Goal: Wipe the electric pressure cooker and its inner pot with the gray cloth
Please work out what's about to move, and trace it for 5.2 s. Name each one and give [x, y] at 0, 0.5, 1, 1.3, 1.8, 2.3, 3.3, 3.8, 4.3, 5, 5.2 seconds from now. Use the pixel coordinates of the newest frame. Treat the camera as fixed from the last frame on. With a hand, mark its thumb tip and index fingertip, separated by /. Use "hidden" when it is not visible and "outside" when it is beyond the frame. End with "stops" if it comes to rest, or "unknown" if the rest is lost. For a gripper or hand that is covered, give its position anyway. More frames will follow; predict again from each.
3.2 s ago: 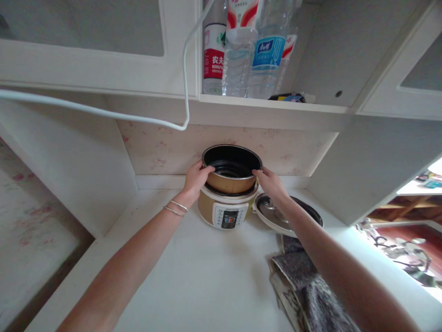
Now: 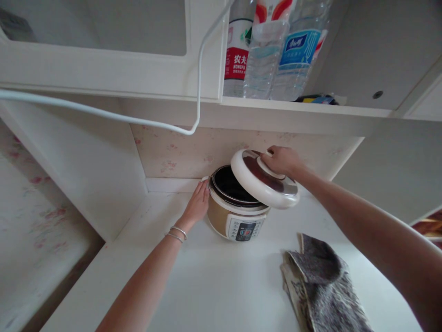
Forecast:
white and brown cooker lid: [264, 178] [240, 185] [238, 186] [239, 186] [241, 186] [240, 185] stops
gray patterned cloth: [322, 286] [322, 286] [322, 286] [322, 286] [322, 286] [322, 286] [322, 286] [318, 285] [313, 280] [316, 273] [319, 220]
right hand: [262, 155]/[268, 154] [233, 163]/[238, 162] [233, 165]/[237, 162] [233, 166]/[235, 163] [233, 165]/[235, 163] [232, 165]/[234, 163] [266, 195]/[262, 186] [319, 302]/[312, 287] [312, 255]/[310, 244] [315, 250]/[315, 246] [335, 199]/[329, 194]

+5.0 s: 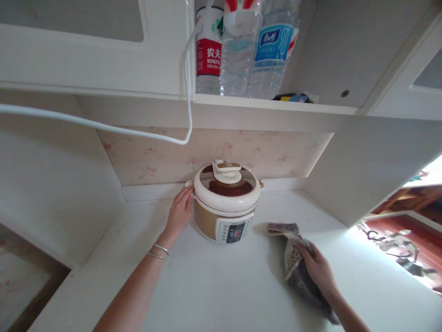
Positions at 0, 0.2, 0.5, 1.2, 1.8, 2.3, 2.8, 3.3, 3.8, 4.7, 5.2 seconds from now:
gray patterned cloth: [302, 267] [302, 216] [242, 173] [242, 187] [227, 204] [211, 192] [222, 172] [216, 192] [232, 238] [252, 219] [245, 231]
left hand: [191, 196]/[194, 187] [191, 196]/[194, 187] [191, 196]/[194, 186] [191, 196]/[194, 186] [230, 175]/[223, 172] [219, 170]/[217, 172] [231, 152]/[229, 156] [220, 167]/[216, 162] [227, 247]/[236, 249] [266, 214]/[272, 212] [255, 236]/[257, 235]
right hand: [300, 244]/[299, 239] [315, 193]/[309, 189] [234, 159]/[234, 156] [234, 172]/[236, 163] [231, 202]/[221, 200] [278, 269]/[272, 267] [273, 266]/[267, 265] [273, 267]/[267, 266] [274, 269]/[267, 267] [275, 269]/[267, 269] [276, 274]/[268, 272]

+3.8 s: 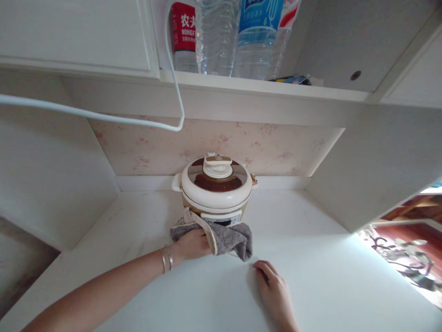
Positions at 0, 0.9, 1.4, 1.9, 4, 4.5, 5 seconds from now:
white and brown cooker lid: [217, 180] [217, 180] [217, 180] [217, 180] [246, 180] [298, 181] [297, 185]
gold and white pressure cooker body: [215, 215] [215, 215] [215, 215] [215, 215] [241, 216] [291, 213] [286, 217]
gray patterned cloth: [217, 236] [238, 218] [228, 229] [202, 227] hidden [296, 288] [299, 303]
left hand: [212, 245]/[222, 248] [257, 214]/[264, 212] [241, 236]/[244, 235] [194, 220]/[186, 207] [213, 199]/[214, 193] [263, 209]/[261, 203] [202, 256]/[206, 258]

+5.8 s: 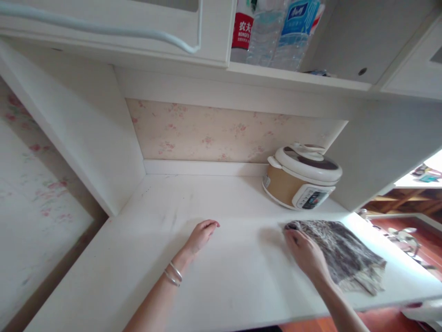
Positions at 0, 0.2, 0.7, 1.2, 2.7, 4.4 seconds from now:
left hand: [219, 224]/[220, 227] [226, 222]/[227, 225] [229, 222]/[229, 231] [229, 223]/[229, 233] [227, 221]/[228, 232] [226, 222]/[225, 233]
right hand: [285, 233]/[283, 235] [234, 224]/[231, 233] [226, 222]/[225, 237] [227, 224]/[225, 239] [225, 223]/[224, 239] [224, 222]/[223, 237]

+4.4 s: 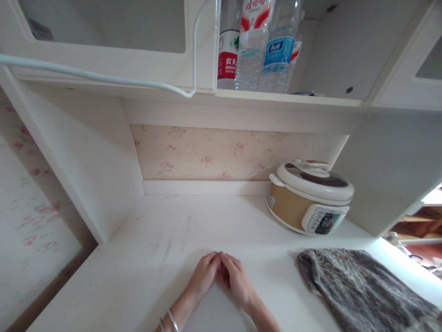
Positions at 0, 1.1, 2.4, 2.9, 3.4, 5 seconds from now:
white and brown cooker lid: [315, 181] [315, 181] [297, 180] [219, 181] hidden [160, 179]
gold and white pressure cooker body: [306, 212] [306, 212] [291, 212] [219, 219] hidden [164, 218]
gray patterned cloth: [363, 290] [363, 290] [363, 290] [363, 290] [363, 290] [171, 314]
right hand: [221, 252]/[221, 272] [219, 248]/[215, 265] [225, 249]/[224, 268] [225, 250]/[224, 268] [224, 250]/[222, 266] [173, 313]/[174, 319]

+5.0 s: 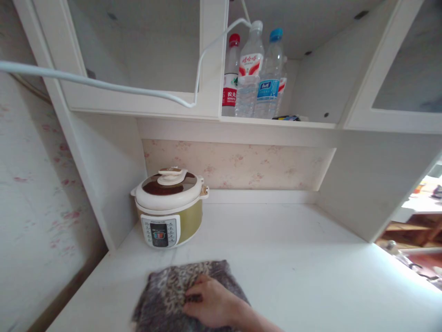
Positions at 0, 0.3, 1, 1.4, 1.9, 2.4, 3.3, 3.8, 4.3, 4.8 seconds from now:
gray patterned cloth: [189, 298] [156, 290] [168, 254] stops
right hand: [186, 308]/[187, 314] [187, 264]/[182, 268] [227, 249]/[226, 261] [228, 251]/[227, 263] stops

